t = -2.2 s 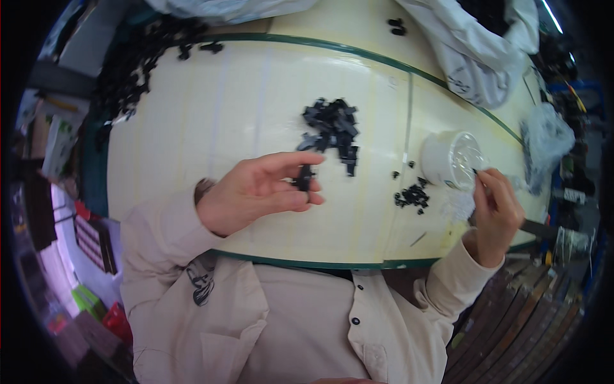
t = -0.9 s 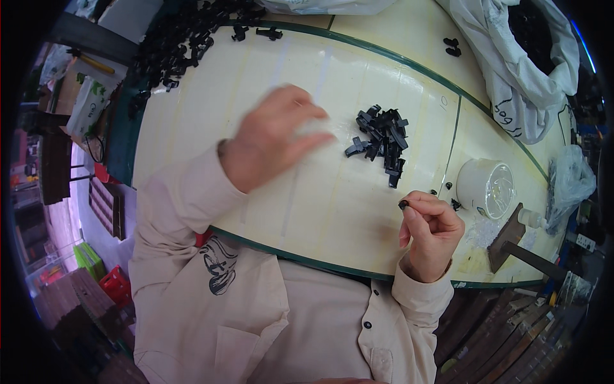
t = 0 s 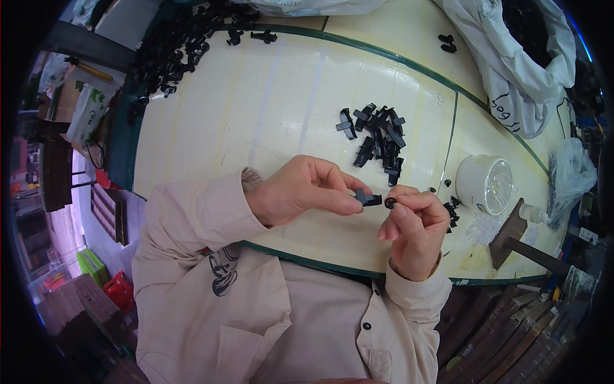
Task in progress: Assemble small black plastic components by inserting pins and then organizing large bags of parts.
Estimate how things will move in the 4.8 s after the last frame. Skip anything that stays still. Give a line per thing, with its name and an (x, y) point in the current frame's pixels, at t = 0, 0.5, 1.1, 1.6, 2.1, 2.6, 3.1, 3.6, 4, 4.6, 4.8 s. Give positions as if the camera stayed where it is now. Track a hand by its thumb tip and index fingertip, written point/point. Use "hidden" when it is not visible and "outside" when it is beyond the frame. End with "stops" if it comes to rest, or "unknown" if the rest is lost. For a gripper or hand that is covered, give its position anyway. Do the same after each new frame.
black plastic clip: (368, 199) (344, 177) (334, 160) (334, 160) (334, 160) (335, 174) (355, 197) (339, 204) (345, 193) (361, 204) (355, 209)
small black pin: (390, 203) (389, 192) (379, 198) (375, 217) (392, 208) (381, 207) (379, 202) (360, 201) (368, 198) (388, 204) (372, 203)
left hand: (354, 206)/(353, 199) (340, 187)/(331, 181) (367, 201)/(372, 207) (365, 215)/(365, 224) (313, 146)/(312, 131) (337, 178)/(342, 158) (353, 188)/(357, 195) (331, 195)/(340, 194) (339, 186)/(349, 182) (356, 195)/(366, 191) (351, 199)/(362, 195)
right hand: (394, 211)/(398, 202) (395, 200)/(396, 191) (384, 206)/(387, 200) (372, 229)/(377, 213) (388, 221)/(397, 209) (380, 220)/(386, 205) (385, 213)/(388, 203) (366, 218)/(372, 203) (373, 213)/(380, 200) (383, 216)/(396, 203) (376, 217)/(383, 203)

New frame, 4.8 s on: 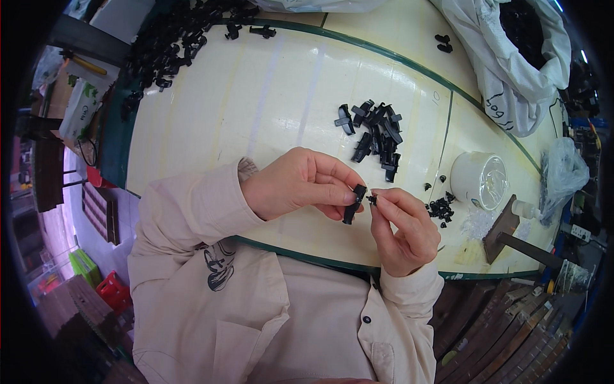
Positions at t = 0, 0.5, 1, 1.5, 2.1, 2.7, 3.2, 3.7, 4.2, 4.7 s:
black plastic clip: (354, 204) (353, 205) (353, 205) (327, 181) (249, 86) stops
black plastic clip: (344, 119) (344, 119) (344, 119) (344, 119) (344, 119) (344, 119) (344, 119) (345, 118) (357, 152) (359, 196)
small black pin: (371, 199) (370, 200) (363, 197) (337, 173) hidden hidden hidden hidden hidden hidden
small black pin: (427, 186) (427, 186) (427, 186) (427, 186) (425, 184) (381, 207) (372, 209) (495, 195) (498, 212) (381, 197)
right hand: (374, 212)/(382, 199) (372, 214)/(379, 197) (368, 215)/(372, 197) (394, 205)/(403, 186) (431, 193)/(435, 187) (384, 209)/(387, 204) (373, 225)/(379, 214) (494, 207)/(501, 202) (491, 221)/(502, 215) (385, 208)/(393, 196)

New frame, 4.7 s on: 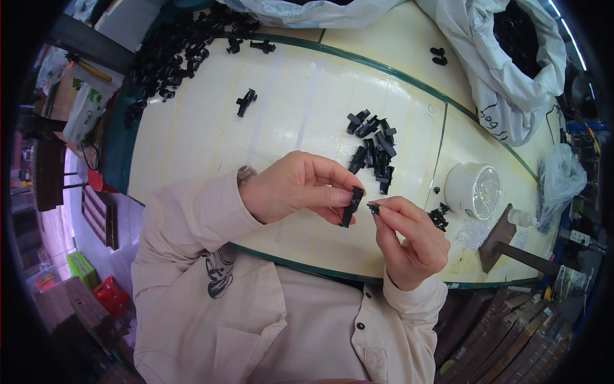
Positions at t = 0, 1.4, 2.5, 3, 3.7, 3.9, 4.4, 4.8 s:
black plastic clip: (352, 206) (352, 212) (290, 123) (274, 114) stops
small black pin: (373, 207) (366, 206) (299, 118) hidden hidden hidden hidden hidden
small black pin: (436, 190) (436, 190) hidden hidden hidden (403, 207) (355, 207) (359, 215)
left hand: (348, 196)/(360, 193) (350, 202)/(361, 197) (288, 124)/(287, 119) (337, 175)/(339, 166) (377, 263)/(381, 258) (367, 254)/(370, 245) (349, 202)/(356, 190) (353, 209)/(363, 187)
right hand: (378, 218)/(385, 207) (373, 219)/(375, 208) (437, 199)/(440, 193) (390, 200)/(393, 195) (448, 195)/(454, 191) (408, 209)/(411, 200) (363, 215)/(366, 206) (370, 222)/(372, 213)

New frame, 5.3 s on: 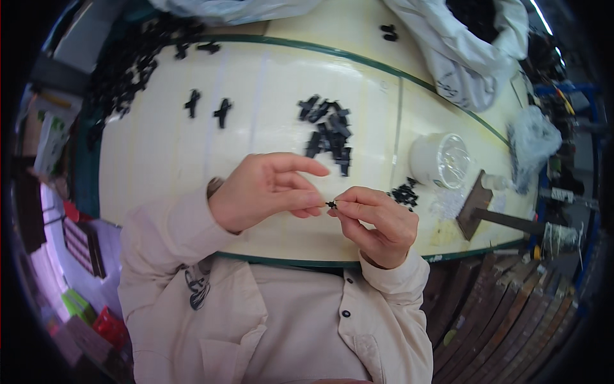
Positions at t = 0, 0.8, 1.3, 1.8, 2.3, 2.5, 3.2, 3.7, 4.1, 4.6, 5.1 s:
black plastic clip: (314, 145) (314, 145) (309, 149) (333, 183) (330, 198) (324, 194) (322, 196) (322, 195) (322, 194) (314, 193) (241, 121)
small black pin: (331, 204) (460, 170) (390, 173) (328, 215) (355, 228) (351, 219) (337, 189) (334, 189) (330, 185) (333, 186) (252, 116)
left hand: (313, 202)/(321, 177) (288, 149)/(287, 136) (309, 162)/(307, 143) (322, 202)/(323, 187) (324, 197)/(342, 177) (317, 192)/(331, 178) (319, 194)/(335, 180) (319, 194)/(334, 180) (316, 193)/(331, 178) (309, 191)/(318, 175) (236, 124)/(233, 106)
right hand: (354, 212)/(355, 203) (462, 182)/(467, 177) (393, 183)/(402, 173) (335, 223)/(335, 211) (356, 225)/(362, 219) (353, 217)/(360, 207) (349, 200)/(351, 189) (347, 200)/(348, 189) (342, 198)/(344, 187) (332, 201)/(338, 184) (388, 202)/(392, 197)

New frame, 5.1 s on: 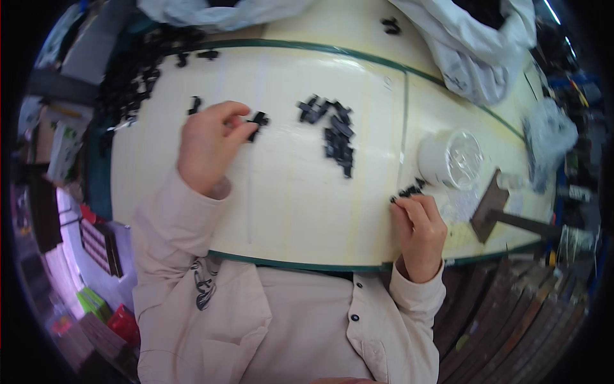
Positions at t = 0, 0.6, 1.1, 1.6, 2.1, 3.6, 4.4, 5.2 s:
black plastic clip: (308, 108) (308, 108) (308, 108) (308, 108) (308, 108) (345, 181) (338, 202) (334, 205)
small black pin: (393, 200) (393, 185) (350, 201) (346, 203) (331, 215) (386, 219) (366, 203) (347, 199)
left hand: (251, 128)/(249, 112) (348, 199)/(357, 177) (342, 202)/(344, 201) (335, 203)/(342, 205) (326, 213)/(327, 216) (321, 191)/(323, 187) (330, 203)/(345, 200) (326, 199)/(338, 198)
right hand: (401, 210)/(405, 205) (391, 194)/(393, 194) (347, 206)/(358, 197) (348, 211)/(352, 197) (342, 226)/(341, 213) (393, 221)/(399, 215) (371, 213)/(377, 201) (356, 210)/(358, 199)

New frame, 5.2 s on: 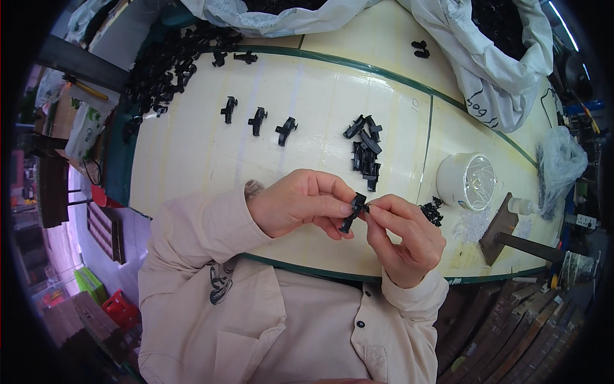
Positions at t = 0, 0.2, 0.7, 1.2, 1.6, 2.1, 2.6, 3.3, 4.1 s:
black plastic clip: (352, 213) (351, 210) (326, 181) (297, 141) stops
black plastic clip: (354, 128) (354, 128) (354, 128) (354, 128) (354, 128) (354, 128) (354, 128) (357, 156) (344, 199)
small black pin: (366, 208) (362, 207) (335, 174) hidden hidden hidden hidden hidden hidden
small black pin: hidden hidden hidden (416, 211) (359, 221) (355, 207) (490, 192) (466, 208) (381, 208)
left hand: (345, 207)/(356, 207) (347, 207)/(354, 207) (317, 177)/(320, 169) (335, 189)/(338, 175) (354, 219)/(358, 222) (348, 208)/(355, 213) (354, 139)/(348, 121) (351, 160)/(359, 151) (338, 206)/(360, 178)
right hand: (374, 219)/(377, 208) (369, 220)/(373, 209) (405, 213)/(421, 197) (422, 220)/(424, 214) (365, 236)/(360, 227) (362, 226)/(361, 209) (480, 206)/(490, 197) (464, 220)/(473, 210) (383, 217)/(387, 207)

